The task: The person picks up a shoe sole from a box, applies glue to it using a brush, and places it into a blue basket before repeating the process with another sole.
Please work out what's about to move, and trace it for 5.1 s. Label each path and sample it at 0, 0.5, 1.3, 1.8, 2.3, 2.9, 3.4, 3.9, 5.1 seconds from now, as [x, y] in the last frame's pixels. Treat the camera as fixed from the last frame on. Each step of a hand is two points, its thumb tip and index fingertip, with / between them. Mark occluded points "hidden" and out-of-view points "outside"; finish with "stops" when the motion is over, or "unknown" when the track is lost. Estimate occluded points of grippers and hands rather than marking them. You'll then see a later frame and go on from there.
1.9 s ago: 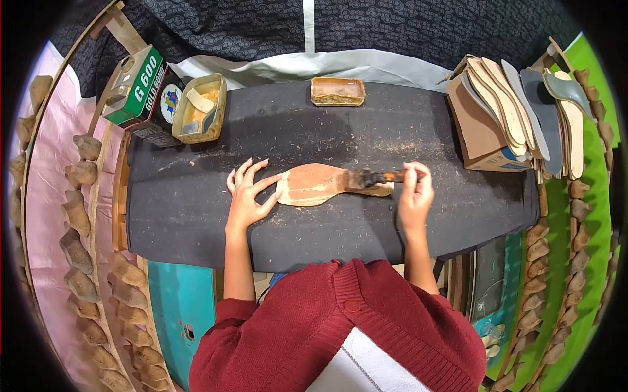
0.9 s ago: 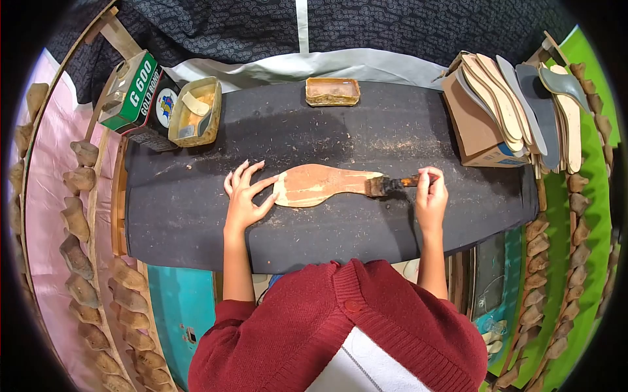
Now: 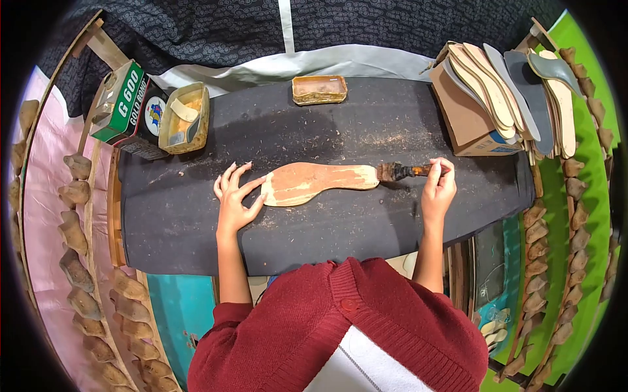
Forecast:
tan shoe sole: [319, 180] [317, 179] [315, 178] [315, 179] [326, 176] stops
glue brush with orange and black handle: [405, 171] [374, 163] [359, 163] [392, 153] [351, 64] [355, 65] [398, 152] [404, 160] [408, 162]
left hand: [263, 196]/[263, 181] [276, 216]/[263, 176] [272, 211]/[261, 177] [272, 210]/[260, 175] [283, 206]/[272, 172] stops
right hand: [437, 164]/[434, 161] [407, 148]/[403, 146] [392, 145]/[389, 145] [429, 141]/[425, 139] [368, 45]/[366, 45] [380, 45]/[376, 46] [430, 134]/[422, 136] [438, 146]/[431, 146] [439, 147]/[433, 148]

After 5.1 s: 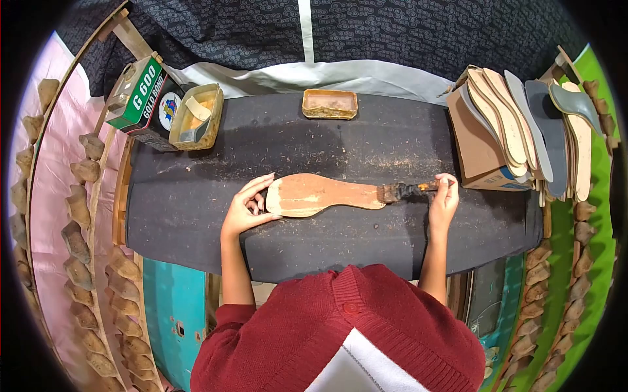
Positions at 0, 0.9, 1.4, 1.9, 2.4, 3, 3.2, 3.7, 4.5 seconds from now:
glue brush with orange and black handle: [408, 190] [400, 195] [408, 196] [412, 192] [409, 194] [414, 188] [407, 190] [411, 181] [363, 97]
right hand: [443, 178]/[437, 178] [439, 180]/[433, 180] [445, 180]/[438, 180] [446, 182]/[439, 181] [448, 180]/[441, 179] [451, 179]/[445, 178] [444, 174]/[438, 174] [445, 163]/[438, 164] [396, 86]/[388, 89]

